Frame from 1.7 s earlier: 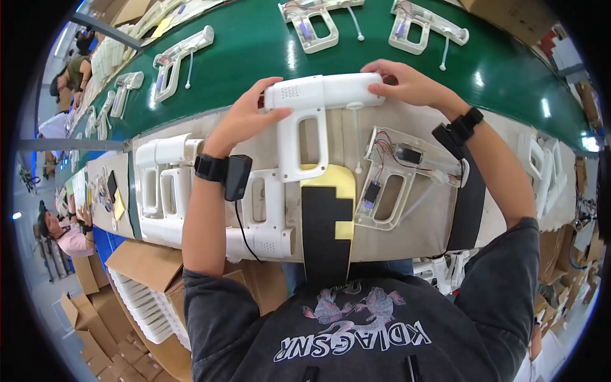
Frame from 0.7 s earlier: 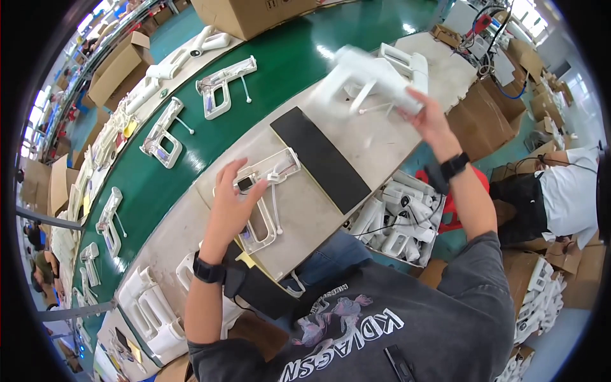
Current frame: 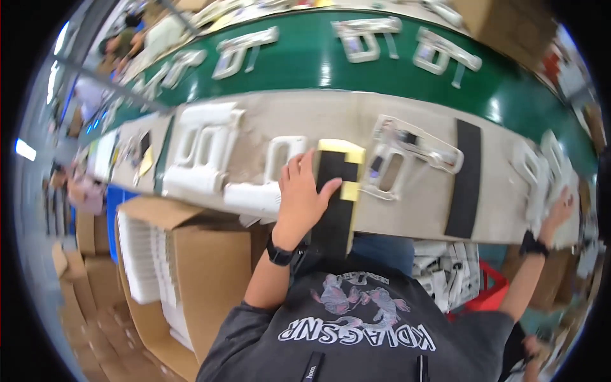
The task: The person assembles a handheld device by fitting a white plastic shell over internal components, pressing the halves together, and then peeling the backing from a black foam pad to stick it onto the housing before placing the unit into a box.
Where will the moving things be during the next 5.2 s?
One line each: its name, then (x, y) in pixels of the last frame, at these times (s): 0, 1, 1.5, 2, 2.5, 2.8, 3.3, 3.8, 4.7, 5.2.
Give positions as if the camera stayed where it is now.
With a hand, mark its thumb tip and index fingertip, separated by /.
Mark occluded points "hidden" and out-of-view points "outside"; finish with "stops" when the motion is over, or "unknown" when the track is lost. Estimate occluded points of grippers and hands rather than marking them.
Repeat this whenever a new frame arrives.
white plastic cover shell: (265, 186) (242, 155) (437, 134) (449, 84) (458, 100) (460, 104) (429, 113) (402, 143) (406, 144) (411, 145)
black foam sheet with yellow backing: (336, 196) (370, 185) stops
left hand: (332, 181)/(306, 149) (274, 204)/(276, 174) (372, 150)/(393, 140) (426, 166)/(439, 155) (427, 170)/(438, 164) (427, 168)/(436, 161) (426, 187)/(431, 172) (424, 205)/(427, 191) (430, 201)/(431, 192) (399, 137)/(399, 114)
right hand: (562, 185)/(564, 195) (434, 130)/(413, 102) (472, 160)/(475, 119) (476, 131)/(494, 102) (473, 147)/(487, 117) (474, 149)/(489, 120) (456, 148)/(469, 119) (438, 165)/(444, 134) (448, 165)/(448, 136) (447, 165)/(445, 135)

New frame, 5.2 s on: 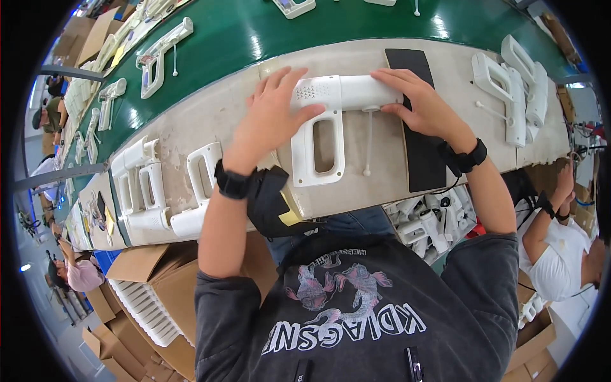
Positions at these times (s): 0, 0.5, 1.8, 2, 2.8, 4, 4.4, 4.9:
white housing half with motor and wiring: hidden hidden (395, 177) (413, 178) (501, 83) hidden hidden hidden
white plastic cover shell: (329, 103) (333, 106) (389, 164) (403, 167) (503, 76) (508, 76) stops
white housing half with motor and wiring: (294, 6) (294, 6) (294, 6) (294, 6) (294, 6) outside (214, 76) (238, 88)
white housing half with motor and wiring: outside outside outside outside outside outside outside (351, 56)
left hand: (312, 98)/(302, 71) (321, 115)/(315, 80) (380, 212)/(360, 148) (405, 212)/(391, 157) (382, 22)/(371, 13) (265, 23)/(268, 11) (227, 128)/(222, 118) (244, 151)/(245, 141)
right hand: (390, 107)/(373, 73) (390, 105)/(370, 74) (419, 182)/(413, 118) (431, 188)/(424, 127) (538, 118)/(525, 113) (418, 10)/(416, 7) (398, 5)/outside (356, 132)/(354, 123)

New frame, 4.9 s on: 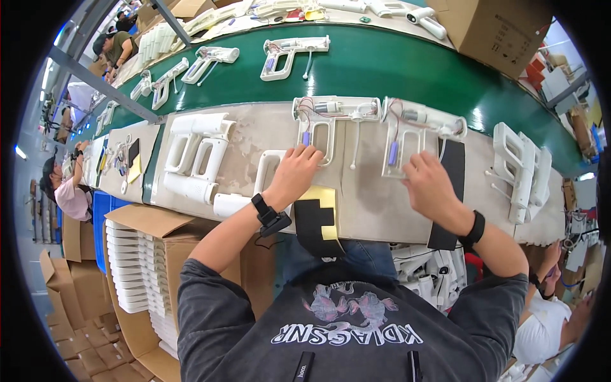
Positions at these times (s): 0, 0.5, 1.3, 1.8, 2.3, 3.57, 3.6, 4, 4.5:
white housing half with motor and wiring: (418, 127) (400, 156) stops
black foam sheet with yellow backing: (317, 222) (319, 216) (347, 226) (342, 230) (338, 213) (336, 193) (334, 194) (326, 208) (323, 209)
small black foam pad: hidden hidden hidden (364, 229) (417, 131) (400, 143) stops
small black foam pad: hidden hidden hidden hidden (355, 224) (354, 187) (353, 187) (397, 153) (375, 184)
left hand: (312, 168)/(317, 159) (323, 225)/(315, 193) (356, 226)/(358, 213) (350, 238)/(350, 221) (344, 215)/(342, 203) (342, 182)/(323, 160) (341, 183)/(322, 161) (333, 206)/(317, 182) (327, 205)/(314, 185)
right hand: (408, 181)/(410, 174) (388, 212)/(388, 205) (374, 210)/(375, 190) (369, 237)/(366, 221) (421, 138)/(418, 126) (371, 199)/(364, 177) (368, 202)/(362, 180) (391, 170)/(387, 154) (394, 190)/(370, 181)

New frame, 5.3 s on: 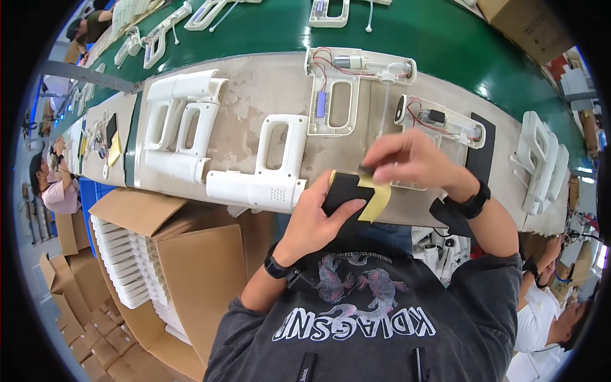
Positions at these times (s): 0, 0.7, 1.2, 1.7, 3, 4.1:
white plastic cover shell: (267, 177) (267, 177) (267, 177) (267, 177) (348, 149) (351, 71)
black foam sheet with yellow backing: (353, 199) (347, 190) (341, 188) (358, 178) hidden (353, 217)
small black foam pad: (367, 171) (351, 60) (347, 60) (347, 60) hidden hidden
small black foam pad: hidden (329, 165) (334, 167) (325, 99) hidden hidden
left hand: (358, 201)/(352, 178) (349, 184)/(343, 165) (349, 188)/(340, 173) (361, 171)/(343, 148) (357, 233)/(413, 202) (335, 71)/(341, 40)
right hand: (378, 170)/(367, 155) (351, 67)/(352, 55) (343, 175)/(334, 158) (340, 101)/(320, 96) (435, 117)/(396, 59) (409, 80)/(402, 48)

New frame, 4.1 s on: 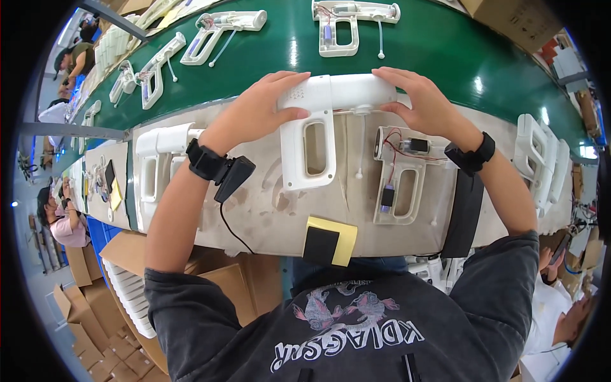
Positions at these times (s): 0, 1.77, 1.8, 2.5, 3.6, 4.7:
white plastic cover shell: (323, 107) (413, 170) (421, 180) (568, 180) hidden hidden
white housing half with motor and wiring: hidden (422, 194) (432, 205) (567, 185) hidden hidden
black foam sheet with yellow backing: (328, 242) (328, 242) (328, 242) (328, 242) (342, 246) (274, 147)
white plastic cover shell: (160, 150) (160, 150) (160, 150) (160, 150) (160, 150) (191, 111)
left hand: (304, 113)/(307, 76) (374, 198)/(387, 128) (388, 205)/(402, 142) (312, 224)/(296, 203) (346, 255)/(335, 225) (197, 160)/(143, 144)
right hand: (387, 106)/(375, 71) (471, 180)/(462, 145) (478, 195)/(470, 163) (567, 210)/(562, 201) (373, 252)/(362, 239) (434, 186)/(439, 143)

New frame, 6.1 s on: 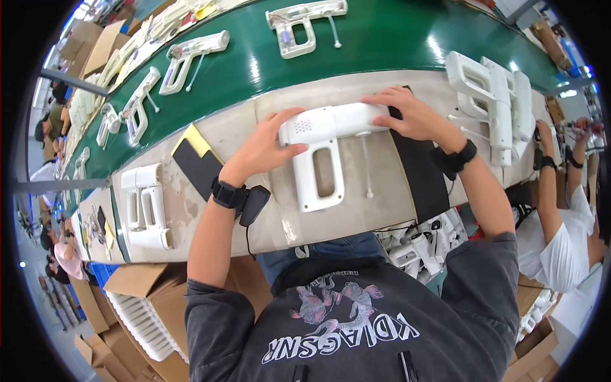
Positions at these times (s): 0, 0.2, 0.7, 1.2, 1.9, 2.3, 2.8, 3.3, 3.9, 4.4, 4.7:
white housing half with motor and wiring: (327, 137) (326, 133) (434, 183) (548, 120) hidden hidden hidden hidden hidden hidden hidden
black foam sheet with yellow backing: (199, 162) (199, 162) (199, 162) (199, 162) (199, 162) (199, 162) (199, 162) (208, 176) (207, 297) (233, 261) (238, 254)
white plastic cover shell: (325, 132) (326, 125) (438, 176) (549, 113) hidden hidden hidden hidden hidden hidden hidden
white housing half with motor and wiring: (301, 22) (301, 22) (301, 22) (301, 22) (301, 22) (305, 16) (259, 160) (225, 186) stops
left hand: (302, 147)/(298, 111) (299, 145)/(300, 105) (407, 150)/(429, 124) (324, 128)/(327, 99) (338, 42)/(286, 25) (323, 46)/(273, 24) (299, 185)/(249, 163) (200, 158)/(176, 165) (230, 289)/(224, 262) (251, 272)/(250, 237) (257, 257)/(253, 223)
right hand: (377, 121)/(365, 97) (376, 126)/(377, 101) (471, 226)/(470, 175) (553, 124)/(548, 120) (547, 132)/(541, 127) (437, 208)/(436, 182) (330, 258)/(309, 240) (292, 257)/(269, 242) (223, 257)/(203, 250) (278, 148)/(268, 135) (269, 147)/(258, 132)

